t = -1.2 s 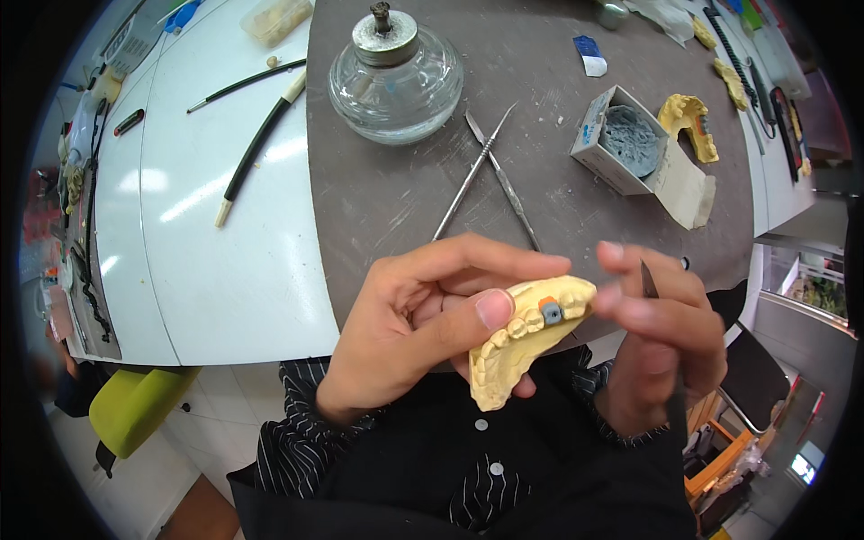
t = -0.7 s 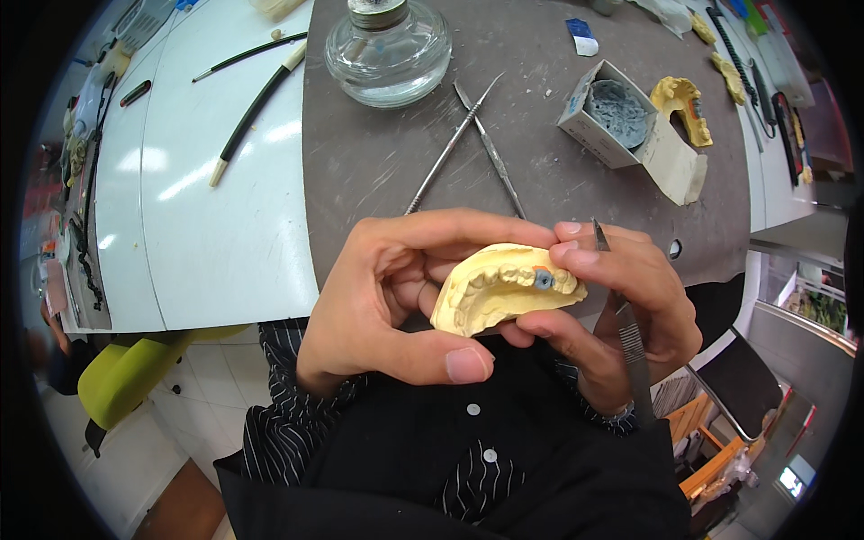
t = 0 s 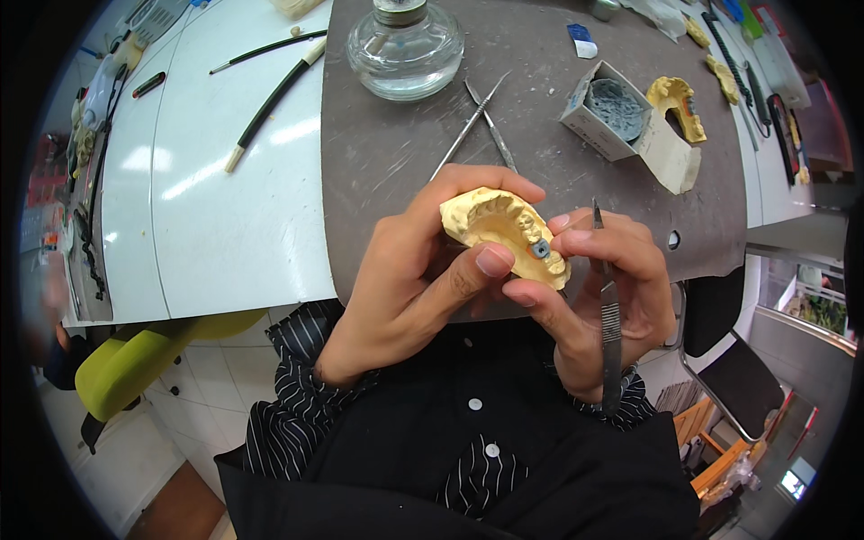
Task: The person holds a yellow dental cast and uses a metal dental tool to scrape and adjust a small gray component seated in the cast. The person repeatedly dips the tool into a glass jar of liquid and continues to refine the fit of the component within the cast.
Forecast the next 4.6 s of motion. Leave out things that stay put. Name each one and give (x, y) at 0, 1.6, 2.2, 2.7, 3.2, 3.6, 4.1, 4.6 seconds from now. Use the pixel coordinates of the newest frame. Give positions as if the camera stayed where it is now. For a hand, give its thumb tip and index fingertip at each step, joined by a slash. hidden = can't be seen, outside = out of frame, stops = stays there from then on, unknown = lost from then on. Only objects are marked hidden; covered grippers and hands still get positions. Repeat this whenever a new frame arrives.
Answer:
yellow dental cast with gray crown: (508, 235) (436, 246) (445, 247) stops
flat-handled metal scalpel: (609, 305) (532, 341) (535, 343) (534, 344) (528, 348) (526, 348) (525, 348) (534, 344)
left hand: (516, 256)/(517, 188) (343, 154)/(481, 232) (366, 147)/(487, 235) (370, 141)/(486, 233) stops
right hand: (509, 293)/(573, 235) (484, 327)/(495, 297) (486, 322)/(499, 296) (477, 327)/(487, 295) (471, 332)/(484, 296) (472, 327)/(485, 295) (473, 327)/(481, 296) (477, 337)/(493, 295)

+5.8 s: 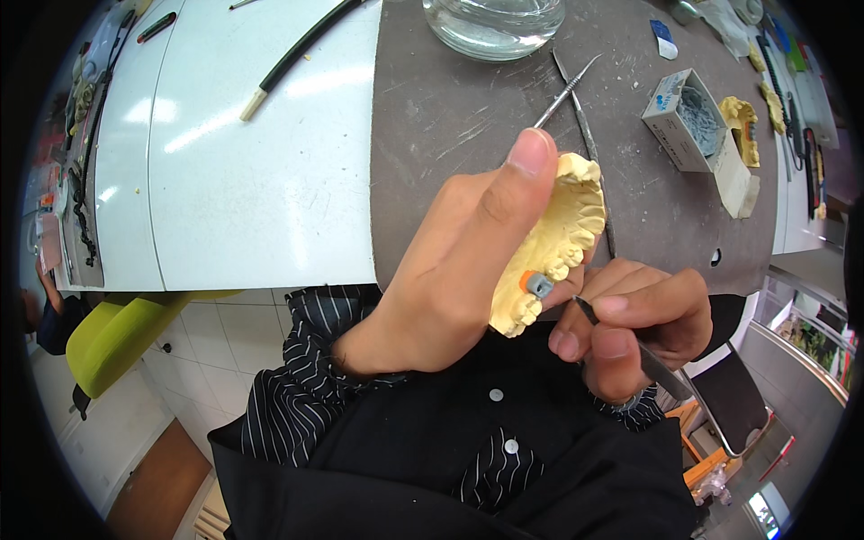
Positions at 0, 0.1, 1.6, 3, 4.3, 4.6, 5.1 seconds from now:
yellow dental cast with gray crown: (551, 244) (549, 242) (546, 232) (573, 250) hidden (576, 254) (578, 256)
flat-handled metal scalpel: (640, 354) (629, 351) (635, 335) (631, 348) stops
left hand: (504, 107)/(575, 246) (507, 102)/(574, 244) (489, 97)/(574, 234) (544, 102)/(583, 257) unknown
right hand: (598, 324)/(617, 300) (583, 323)/(599, 301) (562, 327)/(596, 283) (567, 335)/(598, 304) stops

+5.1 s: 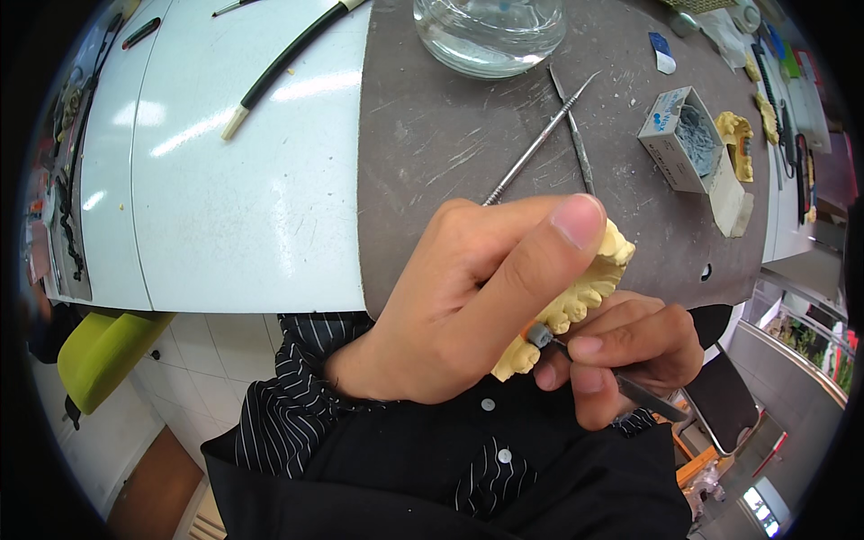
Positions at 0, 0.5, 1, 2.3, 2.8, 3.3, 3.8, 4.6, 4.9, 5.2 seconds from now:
yellow dental cast with gray crown: (572, 297) (575, 297) (569, 288) hidden (579, 297) (576, 297) (550, 285) (536, 268) (580, 282) (592, 286)
flat-handled metal scalpel: (622, 383) (640, 386) (634, 386) (631, 392) (632, 390) (634, 390) (663, 380) (653, 369) (698, 337) (671, 331)
left hand: (574, 152)/(583, 300) (573, 165)/(582, 304) (531, 235)/(571, 266) unknown
right hand: (557, 367)/(593, 342) (581, 370)/(610, 349) (576, 358)/(607, 338) (584, 358)/(601, 335) (585, 355)/(603, 333) (562, 369)/(592, 344) (620, 342)/(646, 314) (626, 339)/(626, 304) (687, 247)/(699, 234) (649, 274)/(665, 260)

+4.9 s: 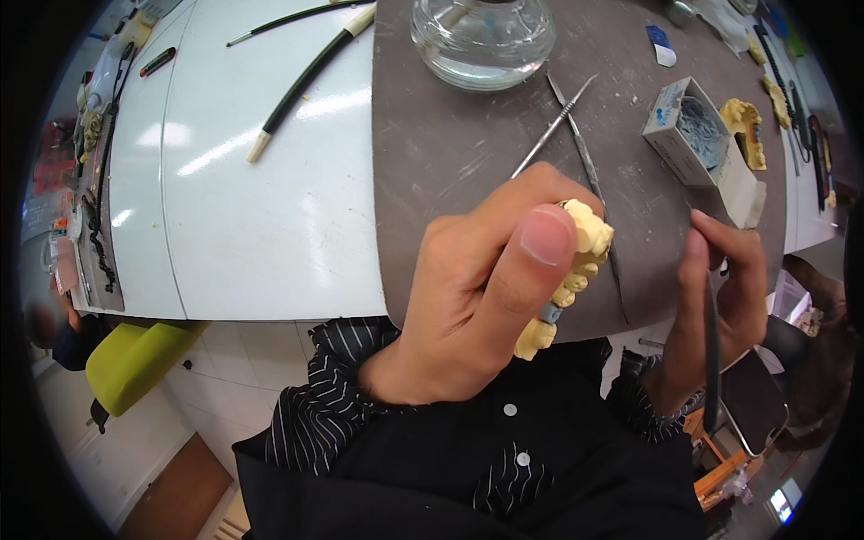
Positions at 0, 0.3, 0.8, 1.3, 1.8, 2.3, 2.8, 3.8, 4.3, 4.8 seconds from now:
yellow dental cast with gray crown: (568, 279) (583, 283) (537, 267) (527, 248) (583, 299) (572, 280) (632, 288) (550, 273) (439, 214) (438, 267)
flat-handled metal scalpel: (710, 331) (685, 326) (677, 347) (680, 339) (651, 349) (697, 349) (703, 329) (646, 372) (678, 277) (606, 266)
double-ended pointed metal wax tool: (545, 136) (545, 136) (545, 136) (545, 136) (545, 136) (545, 136) (545, 136) (545, 136) (545, 136) (518, 177)
left hand: (529, 210)/(577, 240) (557, 228)/(584, 243) (487, 155)/(577, 242) (483, 141)/(577, 223) (549, 183)/(609, 261) (546, 191)/(595, 253) (635, 274)/(605, 265) (510, 144)/(593, 251) (365, 134)/(488, 181) (309, 196)/(486, 217)
right hand: (696, 240)/(706, 226) (660, 270)/(674, 255) (652, 334)/(665, 293) (660, 337)/(665, 292) (626, 370)/(655, 326) (680, 319)/(696, 286) (695, 314)/(700, 286) (604, 364)/(615, 329) (677, 188)/(681, 171) (576, 173)/(552, 138)

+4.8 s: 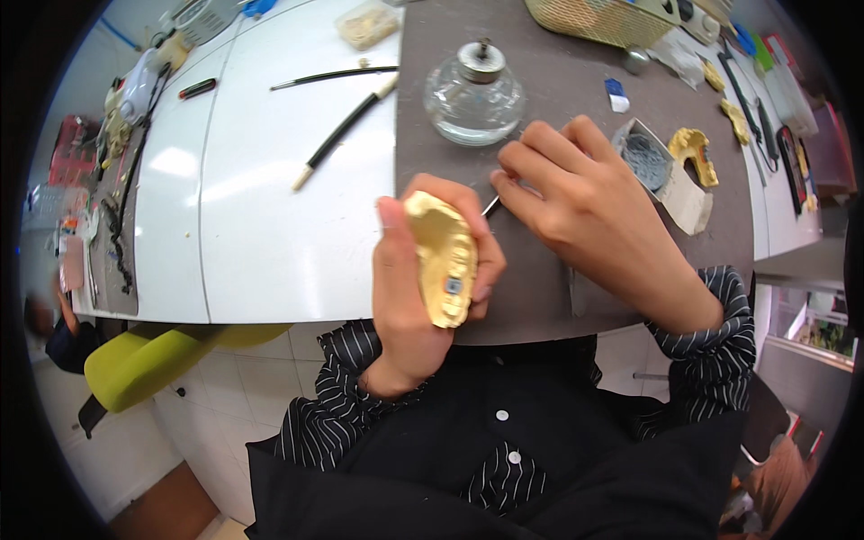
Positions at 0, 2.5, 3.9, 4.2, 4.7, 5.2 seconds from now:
yellow dental cast with gray crown: (441, 256) (404, 229) (434, 223) (442, 216) (437, 211) (435, 208)
flat-handled metal scalpel: (572, 277) (578, 215) stops
double-ended pointed metal wax tool: (495, 202) (647, 315) (595, 130) (595, 126) (602, 123) (602, 118)
left hand: (362, 202)/(473, 227) (343, 180)/(427, 204) (383, 178)/(457, 192) (394, 171)/(455, 177) (383, 166)/(453, 171) (382, 162)/(456, 163)
right hand: (543, 204)/(524, 179) (644, 308)/(653, 308) (575, 108)/(570, 84) (576, 101)/(569, 79) (585, 95)/(571, 74) (595, 94)/(575, 69)

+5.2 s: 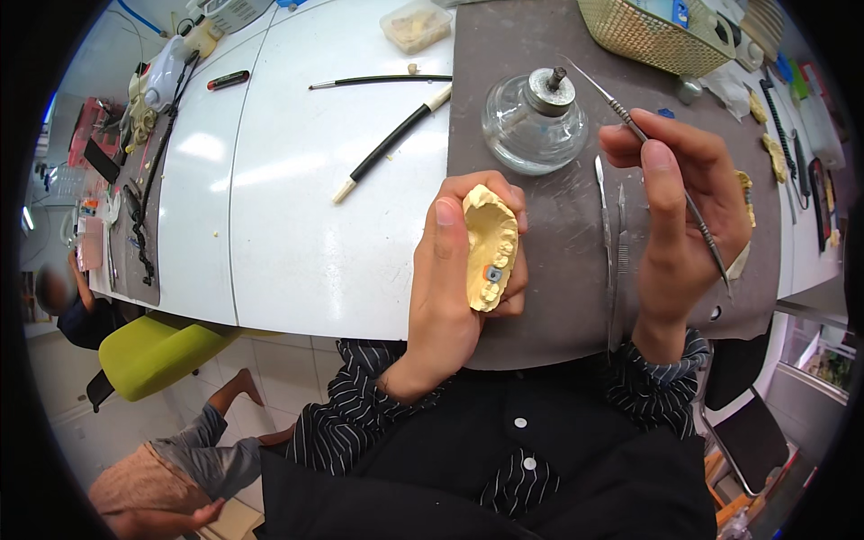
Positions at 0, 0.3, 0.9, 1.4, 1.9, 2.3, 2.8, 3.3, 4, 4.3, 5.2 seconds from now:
yellow dental cast with gray crown: (489, 247) (487, 256) (493, 258) (513, 265) (523, 281) (521, 280) (521, 279) (520, 279) (519, 279) (520, 278) (488, 251)
double-ended pointed metal wax tool: (661, 165) (657, 153) (657, 150) (711, 265) (599, 368) (595, 369) (596, 369) (596, 369) (598, 367) (598, 366) (718, 153)
left hand: (437, 196)/(512, 197) (429, 221)/(501, 202) (434, 242)/(504, 204) (469, 225)/(531, 214) (474, 241)/(543, 234) (474, 238)/(545, 237) (474, 239)/(546, 236) (471, 240)/(543, 235) (474, 240)/(541, 235) (474, 239)/(542, 235) (453, 196)/(522, 216)
right hand: (663, 147)/(644, 113) (671, 149)/(651, 112) (681, 164)/(658, 119) (716, 294)/(699, 219) (587, 368)/(579, 364) (594, 366)/(582, 358) (594, 364)/(584, 358) (596, 366)/(582, 357) (595, 364)/(582, 356) (595, 364)/(583, 356) (694, 125)/(680, 91)

